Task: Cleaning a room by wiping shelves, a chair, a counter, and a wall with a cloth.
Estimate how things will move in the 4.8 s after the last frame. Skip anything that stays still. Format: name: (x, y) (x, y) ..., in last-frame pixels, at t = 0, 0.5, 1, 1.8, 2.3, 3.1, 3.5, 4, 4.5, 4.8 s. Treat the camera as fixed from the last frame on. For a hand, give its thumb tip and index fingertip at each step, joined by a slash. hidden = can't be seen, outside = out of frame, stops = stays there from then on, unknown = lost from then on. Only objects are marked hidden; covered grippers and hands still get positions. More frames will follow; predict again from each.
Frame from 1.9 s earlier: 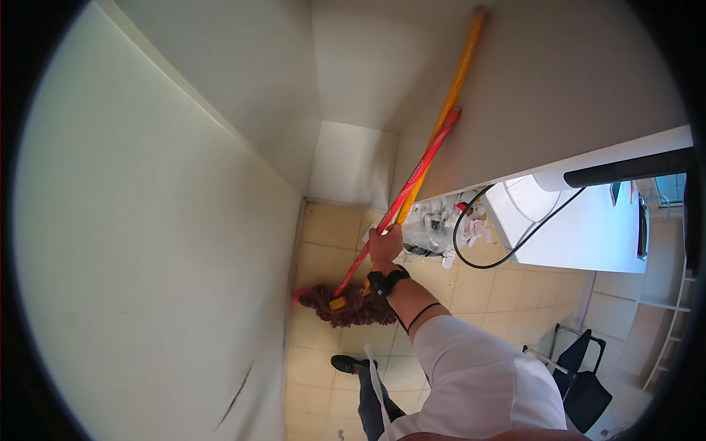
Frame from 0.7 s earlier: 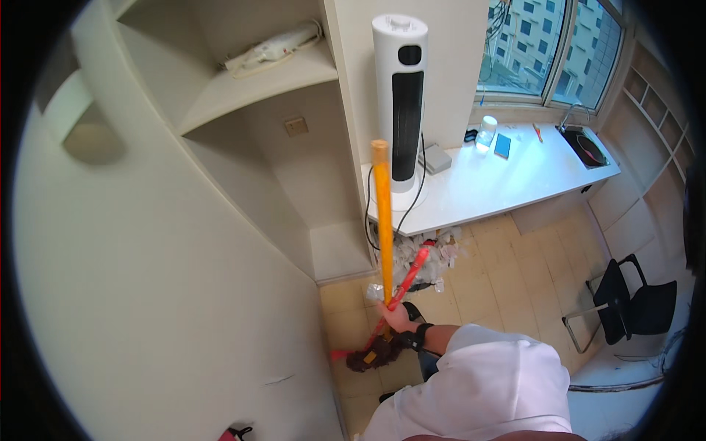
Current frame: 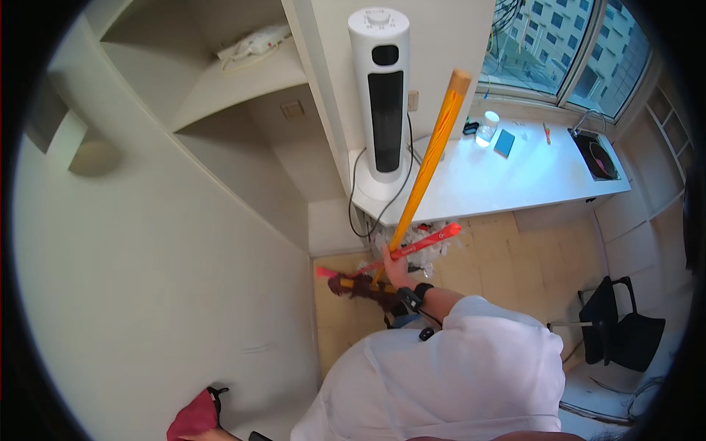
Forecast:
yellow-handled mop and red broom: (397, 245) (405, 250) (404, 238) (381, 221) (371, 226) (339, 195) stops
pink cloth with black trim: hidden (198, 421) (200, 419) (206, 423) (208, 437) (192, 433) (166, 432) (106, 396) (143, 388) (101, 393)
right hand: (383, 244)/(386, 250) (394, 244)/(398, 247) (394, 243)/(402, 240) (373, 225)/(385, 227) (356, 248)/(356, 248) unknown

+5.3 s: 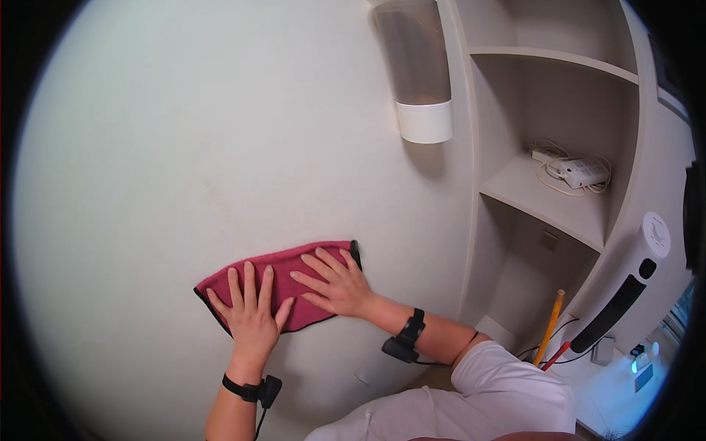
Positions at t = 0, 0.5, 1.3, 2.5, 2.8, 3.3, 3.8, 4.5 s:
pink cloth with black trim: (281, 284) (290, 199) (385, 214) (421, 236) (427, 236) (433, 240) (394, 295) (346, 325)
left hand: (286, 297)/(266, 265) (295, 209)/(275, 164) (391, 230)/(390, 191) (421, 250)/(436, 219) (425, 253)/(440, 222) (432, 251)/(444, 226) (384, 313)/(397, 290) (343, 339)/(335, 323)
right hand: (303, 293)/(291, 270) (313, 205)/(304, 172) (399, 218)/(408, 192) (431, 234)/(442, 217) (436, 236)/(448, 219) (442, 237)/(455, 222) (402, 292)/(415, 276) (359, 329)/(355, 319)

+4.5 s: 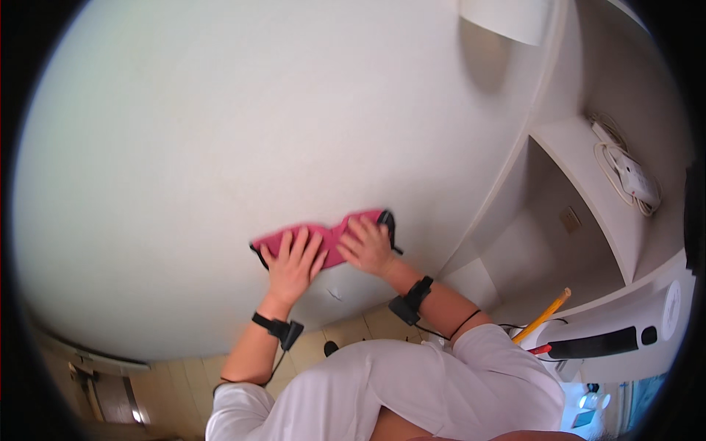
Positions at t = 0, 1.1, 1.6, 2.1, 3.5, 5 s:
pink cloth with black trim: (328, 240) (437, 218) (384, 230) (409, 249) (376, 272) (189, 262)
left hand: (322, 255)/(315, 236) (237, 217)/(217, 194) (234, 217)/(211, 192) (233, 217)/(210, 192) (238, 221)/(219, 196) (227, 280)/(194, 270)
right hand: (341, 247)/(339, 236) (443, 202)/(458, 197) (385, 220)/(407, 207) (408, 250)/(419, 244) (375, 275)/(375, 273) (187, 269)/(163, 267)

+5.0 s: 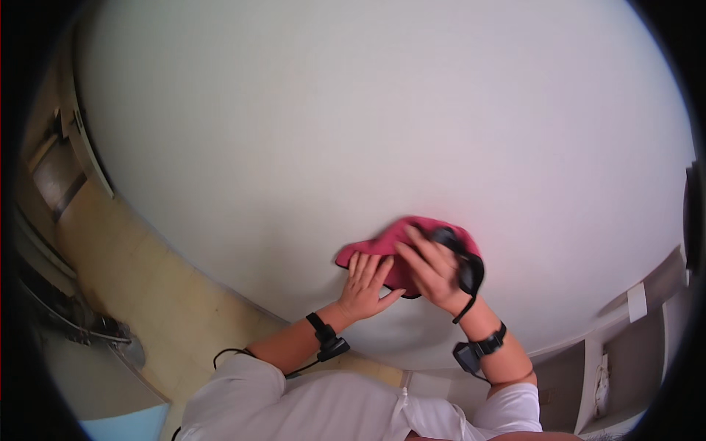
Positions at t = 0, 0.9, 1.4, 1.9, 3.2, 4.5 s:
pink cloth with black trim: (408, 254) (336, 252) (388, 305) (284, 256) (256, 225) (242, 121)
left hand: (399, 287)/(386, 254) (338, 284)/(313, 256) (390, 326)/(373, 307) (298, 257)/(271, 255) (277, 231)/(259, 211) (279, 141)/(255, 80)
right hand: (419, 265)/(407, 242) (337, 264)/(318, 242) (407, 322)/(394, 311) (289, 267)/(276, 255) (276, 263)/(259, 241) (298, 163)/(290, 131)

